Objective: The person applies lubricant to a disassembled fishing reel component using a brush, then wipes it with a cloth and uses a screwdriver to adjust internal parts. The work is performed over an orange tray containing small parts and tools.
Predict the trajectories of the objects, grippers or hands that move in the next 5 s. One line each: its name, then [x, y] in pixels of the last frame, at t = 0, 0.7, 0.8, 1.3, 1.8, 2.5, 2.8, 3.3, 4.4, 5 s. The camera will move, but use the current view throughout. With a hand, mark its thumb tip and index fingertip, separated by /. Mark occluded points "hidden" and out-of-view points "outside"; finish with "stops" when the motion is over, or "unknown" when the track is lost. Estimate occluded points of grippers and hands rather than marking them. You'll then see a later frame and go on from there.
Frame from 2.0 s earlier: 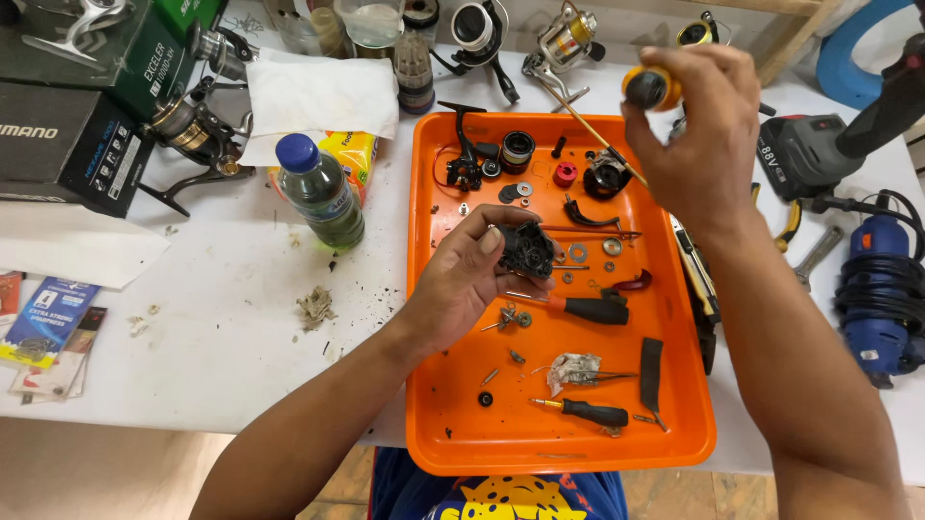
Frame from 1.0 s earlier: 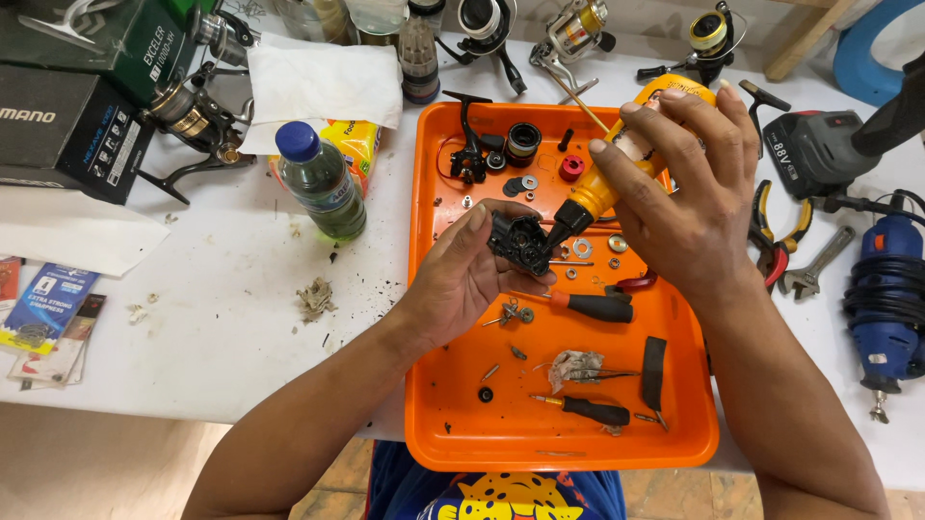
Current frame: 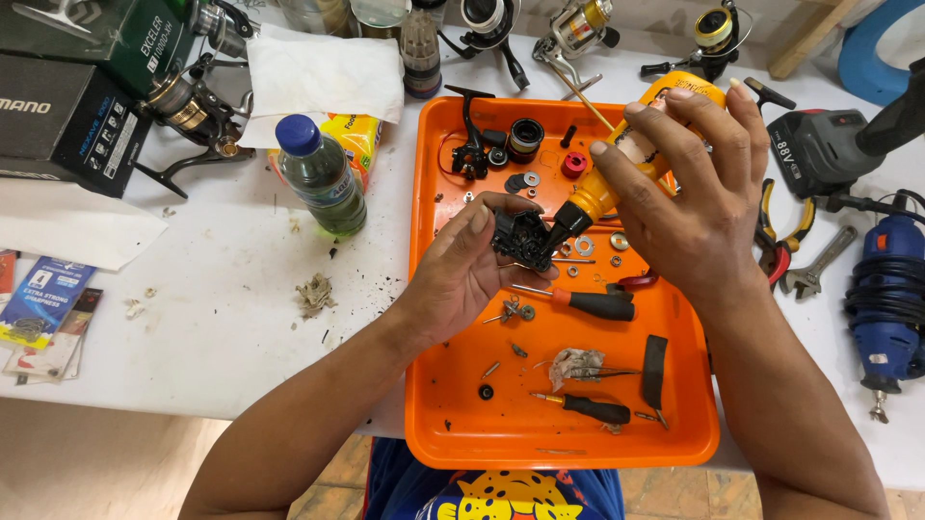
black fishing reel body housing: [522, 238] [523, 239] [523, 238] [524, 238] [522, 239] [522, 239] [522, 237] [524, 237] [517, 231] [414, 166]
yellow oil bottle with black nozzle: hidden hidden hidden hidden hidden hidden hidden hidden [676, 48] [662, 70]
left hand: [485, 217]/[526, 210] [486, 217]/[525, 211] [484, 217]/[527, 209] [486, 219]/[527, 212] [485, 217]/[528, 210] [484, 216]/[529, 210] [484, 219]/[526, 209] [489, 220]/[527, 208] [482, 202]/[523, 205] [358, 145]/[425, 138]
right hand: [609, 149]/[600, 149] [610, 153]/[600, 153] [613, 154]/[601, 153] [620, 153]/[603, 152] [626, 148]/[601, 150] [624, 150]/[599, 149] [621, 150]/[598, 147] [622, 145]/[601, 144] [668, 63]/[680, 39] [666, 61]/[723, 38]

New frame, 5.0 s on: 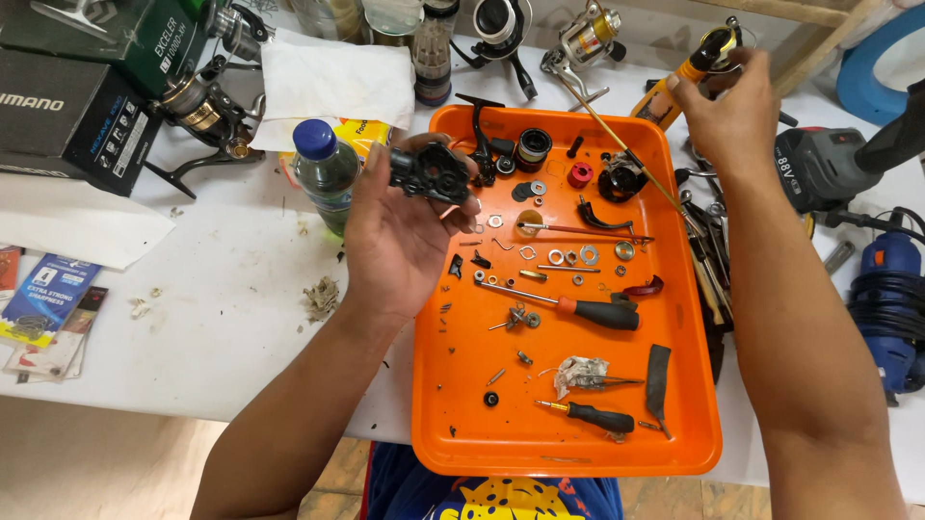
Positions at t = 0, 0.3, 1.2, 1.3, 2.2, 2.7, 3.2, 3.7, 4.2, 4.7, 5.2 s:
black fishing reel body housing: [431, 173] [421, 169] [517, 237] [530, 246] [547, 271] [549, 275] stops
yellow oil bottle with black nozzle: [676, 87] [696, 92] stops
thin red-handled brush: [584, 233] [584, 233] [662, 209] [711, 241] [704, 237] [718, 244] [684, 212] [703, 217] [694, 262] [708, 264] [704, 273]
left hand: [377, 151]/[442, 146] [368, 151]/[420, 144] [486, 222]/[520, 207] [503, 232]/[532, 219] [532, 244]/[554, 246] [533, 245]/[558, 247] [538, 247]/[559, 250] stops
right hand: [674, 77]/[729, 57] [619, 113]/[634, 105] [661, 212]/[665, 175] [710, 217]/[678, 212] [635, 260]/[618, 265] [646, 266]/[625, 267] [625, 246]/[618, 241] [639, 244]/[626, 246] [620, 278]/[609, 275] [632, 272]/[614, 269] [629, 283]/[609, 289]

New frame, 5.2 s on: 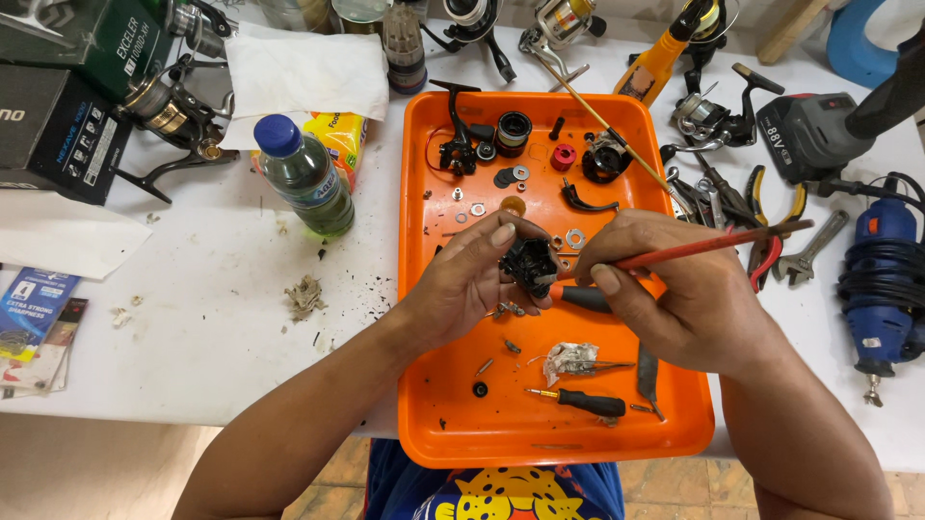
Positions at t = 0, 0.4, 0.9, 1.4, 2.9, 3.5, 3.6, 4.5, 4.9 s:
thin red-handled brush: [679, 251] [681, 239] [681, 243] [678, 242] [652, 242] [665, 259] [644, 257] [657, 223] [663, 247]
left hand: [510, 231]/[539, 239] [512, 232]/[541, 238] [511, 233]/[540, 239] [512, 237]/[540, 240] [518, 239]/[542, 242] [516, 238]/[541, 240] [520, 244]/[543, 242] [517, 244]/[543, 245] [518, 256]/[553, 249]
right hand: [601, 266]/[583, 272] [605, 257]/[590, 260] [606, 257]/[592, 259] [600, 257]/[598, 253] [582, 262]/[579, 260] [590, 262]/[589, 260] [577, 267]/[584, 266] [590, 251]/[581, 251] [593, 266]/[578, 263]

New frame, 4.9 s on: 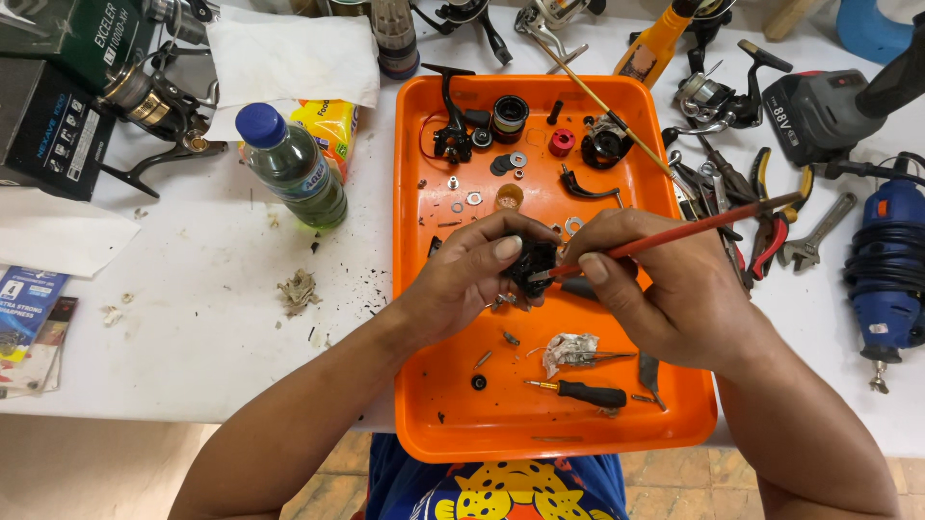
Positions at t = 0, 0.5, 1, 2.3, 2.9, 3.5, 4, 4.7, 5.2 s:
thin red-handled brush: [665, 237] [663, 246] [668, 259] [666, 259] [670, 261] [663, 270] [659, 280] [672, 275] [705, 245]
right hand: [592, 258]/[576, 254] [592, 269]/[575, 270] [589, 271]/[576, 264] [590, 263]/[579, 258] [591, 266]/[588, 260] [586, 273]/[582, 273] [581, 280]/[571, 278] [587, 277]/[578, 275] [616, 253]/[604, 253]

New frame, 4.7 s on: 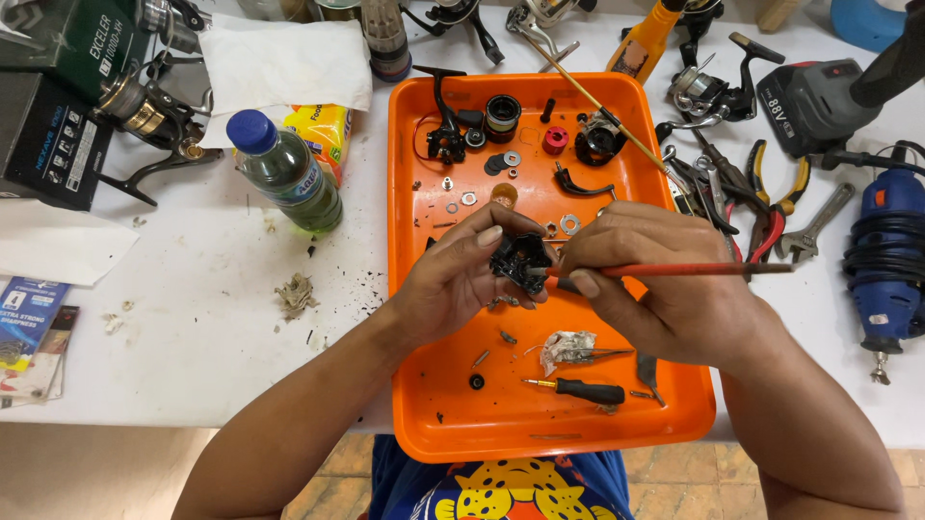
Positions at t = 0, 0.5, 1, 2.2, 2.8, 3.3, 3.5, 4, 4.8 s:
thin red-handled brush: [659, 270] [692, 239] [675, 253] [664, 266] [670, 267] [671, 248] [690, 240] [704, 256] [720, 238]
right hand: [576, 274]/[567, 272] [604, 249]/[593, 250] [593, 257]/[584, 259] [588, 272]/[578, 267] [586, 269]/[583, 267] [589, 259]/[591, 258] [608, 250]/[595, 247] [617, 263]/[606, 266] [617, 247]/[612, 247]

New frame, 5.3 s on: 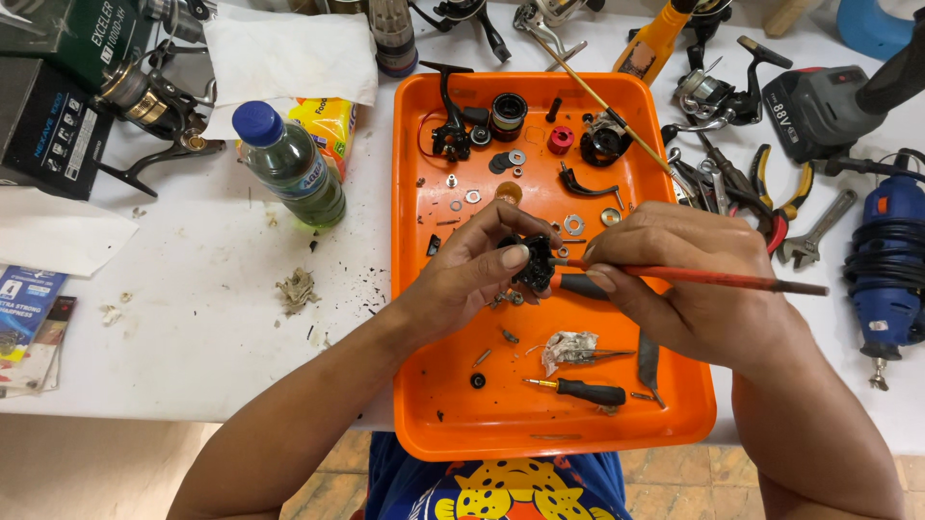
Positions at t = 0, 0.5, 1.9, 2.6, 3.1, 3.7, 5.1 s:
black fishing reel body housing: [532, 261] [531, 260] [525, 263] [527, 259] [523, 252] [463, 200] [493, 225]
thin red-handled brush: [687, 274] [670, 202] [687, 181] [696, 222] [765, 205] [616, 136] [572, 188]
left hand: [521, 254]/[540, 232] [517, 253]/[539, 231] [504, 237]/[533, 237] [511, 240]/[531, 234] [501, 232]/[526, 224] [421, 181]/[463, 170] [470, 229]/[509, 185]
right hand: [596, 265]/[598, 264] [599, 231]/[607, 232] [630, 203]/[609, 212] [616, 243]/[596, 237] [728, 208]/[714, 187] [628, 182]/[600, 153] [589, 202]/[580, 180]

